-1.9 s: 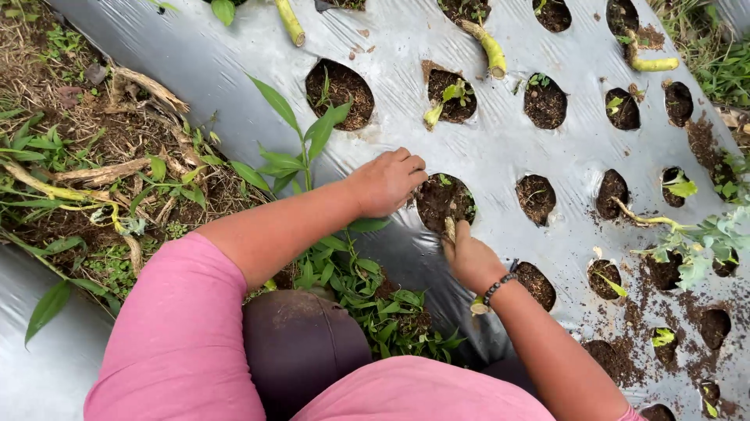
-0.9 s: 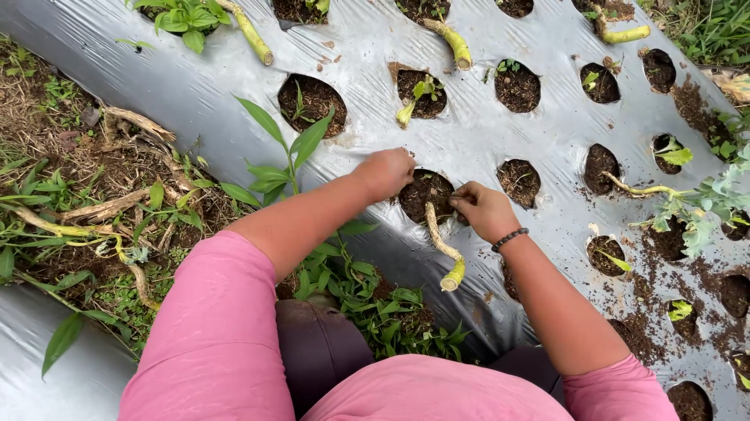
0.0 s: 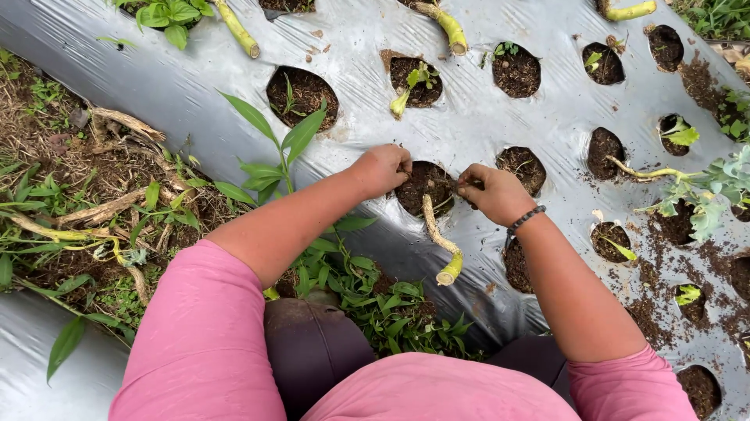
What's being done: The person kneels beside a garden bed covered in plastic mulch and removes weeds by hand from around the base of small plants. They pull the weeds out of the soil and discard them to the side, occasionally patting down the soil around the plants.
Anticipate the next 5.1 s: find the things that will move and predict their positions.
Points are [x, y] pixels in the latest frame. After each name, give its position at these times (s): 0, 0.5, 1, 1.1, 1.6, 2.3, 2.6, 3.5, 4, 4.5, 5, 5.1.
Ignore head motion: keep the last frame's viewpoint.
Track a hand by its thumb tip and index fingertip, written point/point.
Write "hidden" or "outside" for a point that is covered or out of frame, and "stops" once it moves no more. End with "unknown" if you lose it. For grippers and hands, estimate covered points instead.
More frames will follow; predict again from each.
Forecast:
curved pale cut stalk with roots: [443, 242] [443, 242] [469, 163] [466, 166] [444, 222] [444, 222] [444, 222] [444, 222] [444, 222] [444, 222] [455, 200] [456, 197]
left hand: [405, 177]/[404, 172] [423, 208]/[425, 189] [436, 172]/[421, 165] [434, 170]/[419, 164] [412, 199]/[415, 181] [404, 203]/[406, 187] [417, 163]/[416, 154] [406, 199]/[406, 183] [416, 166]/[420, 161] [314, 192]/[314, 186] [403, 214]/[409, 210] [408, 212]/[421, 205]
right hand: [460, 190]/[462, 183] [434, 206]/[434, 202] [410, 209]/[426, 201] [408, 203]/[417, 211] [455, 188]/[463, 191] [439, 213]/[445, 200] [496, 181]/[499, 178] [446, 212]/[450, 190] [436, 180]/[436, 169] [355, 209]/[341, 196] [459, 208]/[454, 183] [456, 202]/[453, 182]

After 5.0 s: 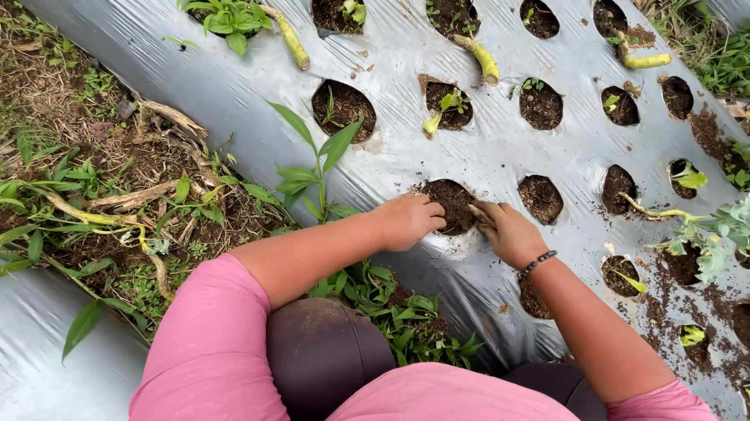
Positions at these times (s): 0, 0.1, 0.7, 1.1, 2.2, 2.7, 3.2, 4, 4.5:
curved pale cut stalk with roots: [484, 218] [483, 216] [510, 236] [504, 236] [523, 223] [524, 231] [520, 232] [486, 236] [424, 247]
left hand: [430, 227]/[436, 224] [435, 226]/[448, 221] [442, 213]/[445, 198] [436, 209]/[446, 181] [432, 213]/[442, 186] [433, 216]/[442, 184] [432, 217]/[436, 182] [431, 221]/[448, 180] [363, 232]/[386, 189]
right hand: [483, 227]/[480, 203] [479, 222]/[477, 202] [479, 214]/[477, 198] [472, 225]/[473, 219] [493, 204]/[488, 191] [498, 211]/[494, 196] [495, 212]/[491, 196] [463, 223]/[459, 203] [398, 237]/[388, 213]

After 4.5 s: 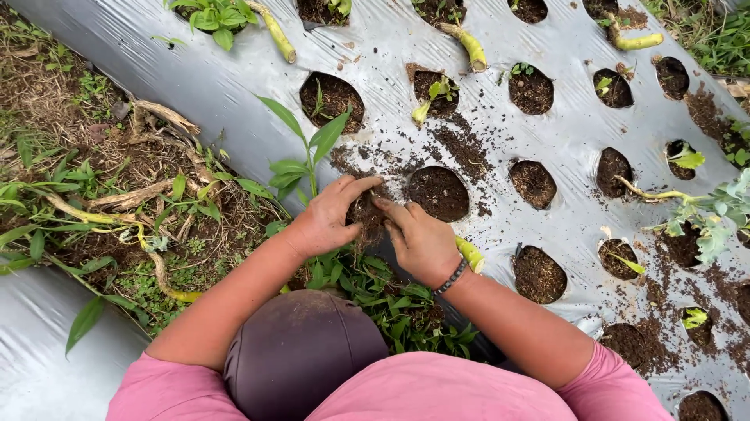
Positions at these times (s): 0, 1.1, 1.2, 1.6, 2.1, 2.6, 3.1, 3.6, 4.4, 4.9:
left hand: [356, 223]/[377, 179] [403, 181]/[430, 151] [421, 172]/[447, 147] [424, 67]/[417, 49] [434, 24]/outside [416, 49]/[410, 14] [423, 39]/[409, 9] [429, 33]/outside [423, 47]/[414, 18] [431, 31]/outside
right hand: [390, 226]/[380, 203] [425, 196]/[434, 166] [419, 184]/[423, 176] [484, 169]/[471, 161] [541, 102]/[570, 89] [540, 99]/[567, 84] [548, 95]/[569, 87] [544, 101]/[571, 86] [559, 79]/[577, 76] [548, 103]/[564, 96]

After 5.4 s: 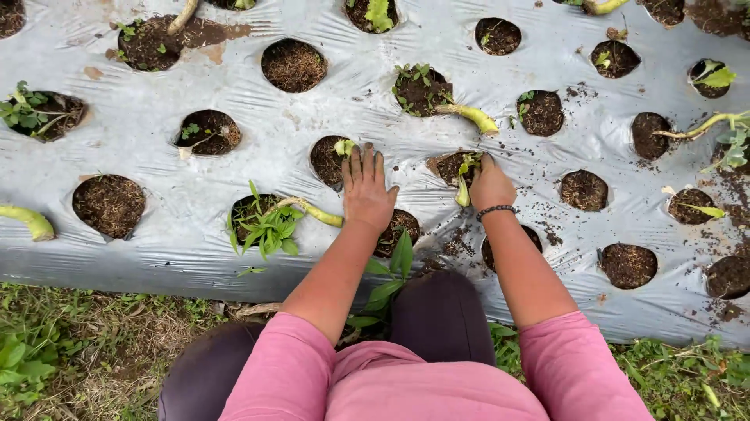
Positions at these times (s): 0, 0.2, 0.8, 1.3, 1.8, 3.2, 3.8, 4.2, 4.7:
thick yellow-green cut stalk with roots: [471, 113] [471, 113] [471, 113] [471, 113] [471, 113] [471, 113] [469, 112] [431, 130] [462, 127]
left hand: [396, 185]/[379, 155] [416, 189]/[397, 156] stops
right hand: [477, 171]/[483, 159] [472, 164]/[481, 154] [470, 159]/[480, 152] [476, 168]/[482, 157] [467, 151]/[476, 149] [518, 181]/[542, 175] [493, 112]/[498, 116] [413, 139]/[425, 134] [465, 142]/[468, 127]

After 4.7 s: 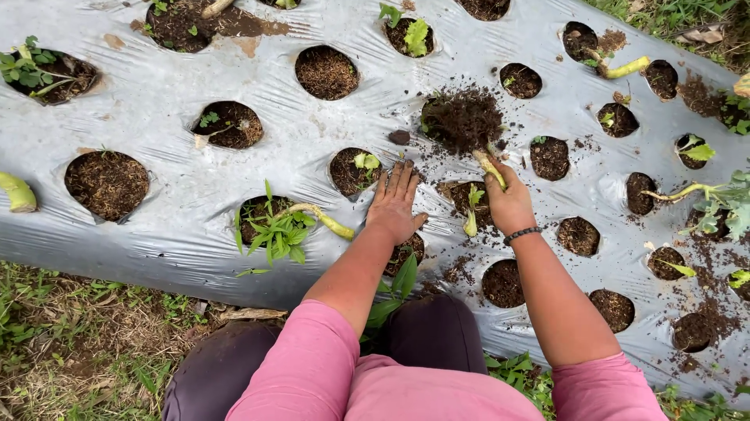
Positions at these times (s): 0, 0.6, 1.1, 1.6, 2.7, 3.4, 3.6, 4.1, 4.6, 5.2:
thick yellow-green cut stalk with roots: [487, 165] [485, 177] [432, 220] stops
tuft of small-leaved green weeds: [429, 117] [429, 117] [429, 117] [429, 117] [435, 101] [443, 99] [452, 101] [434, 116] [420, 127] [424, 123]
right hand: [489, 179]/[491, 165] [487, 193]/[492, 182] [480, 145]/[506, 123] [491, 155]/[492, 137] [424, 128]/[419, 110] [431, 124]/[427, 112] [436, 126]/[436, 116] [425, 135]/[432, 126] [433, 140]/[446, 145] [430, 145]/[437, 133]

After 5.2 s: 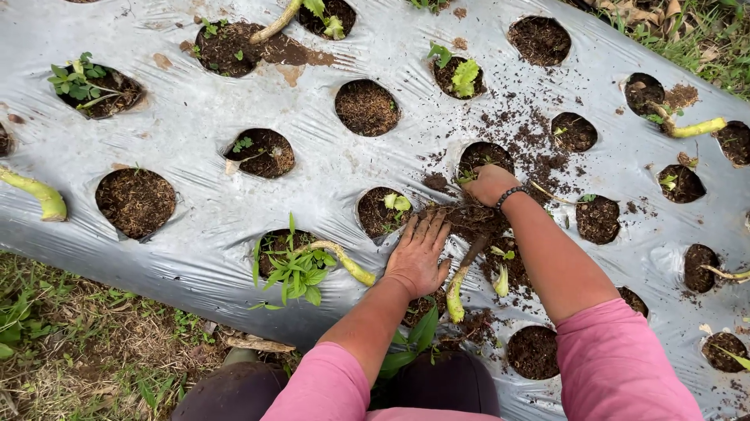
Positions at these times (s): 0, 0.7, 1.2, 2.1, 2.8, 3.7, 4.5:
thick yellow-green cut stalk with roots: [458, 277] [458, 277] [458, 277] [458, 277] [458, 277] [458, 277] [450, 314]
tuft of small-leaved green weeds: [465, 179] [517, 217] hidden hidden hidden hidden hidden
small green weed sprig with thin root: [586, 199] [586, 199] [586, 199] [578, 197] [626, 207] hidden hidden
left hand: [450, 261]/[448, 223] [450, 261]/[447, 224] [451, 260]/[444, 228] [450, 259]/[440, 227] [447, 262]/[440, 228] [449, 261]/[441, 227] [430, 257]/[423, 226]
right hand: [465, 186]/[473, 173] [484, 231]/[475, 210] [490, 217]/[499, 201] [573, 200]/[576, 195] [627, 212]/[636, 214] [558, 217]/[561, 204] [451, 230]/[477, 210]

